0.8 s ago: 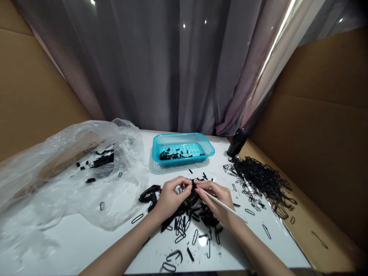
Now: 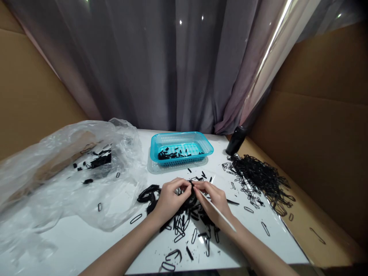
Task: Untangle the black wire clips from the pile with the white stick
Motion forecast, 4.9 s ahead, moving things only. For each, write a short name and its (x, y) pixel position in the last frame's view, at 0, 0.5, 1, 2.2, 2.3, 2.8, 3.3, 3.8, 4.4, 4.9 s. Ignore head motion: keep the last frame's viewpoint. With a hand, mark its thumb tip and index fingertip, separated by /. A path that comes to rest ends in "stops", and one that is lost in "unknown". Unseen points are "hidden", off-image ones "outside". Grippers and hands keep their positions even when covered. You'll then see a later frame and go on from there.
white stick: (219, 211) (223, 197) (224, 199) (232, 190) (230, 190) (233, 192) (229, 199) (229, 199) (235, 198) (221, 204)
tangled clump of black wire clips: (189, 202) (190, 200) (190, 199) (187, 200) (185, 201) (186, 211) stops
small black wire clip: hidden hidden hidden (198, 178) (197, 179) (195, 182) stops
left hand: (190, 186)/(191, 191) (190, 186)/(192, 191) (190, 184)/(191, 188) (188, 187)/(185, 191) (187, 185)/(182, 191) (193, 188)/(190, 183) (197, 187)/(193, 192) (196, 186)/(191, 192) (193, 183)/(189, 187) (196, 184)/(194, 190)
right hand: (197, 190)/(193, 192) (199, 184)/(198, 186) (200, 184)/(198, 186) (206, 176)/(205, 178) (205, 177)/(204, 180) (204, 180)/(203, 183) (201, 185)/(199, 187) (202, 185)/(201, 186) (210, 177)/(205, 176) (196, 189)/(195, 186)

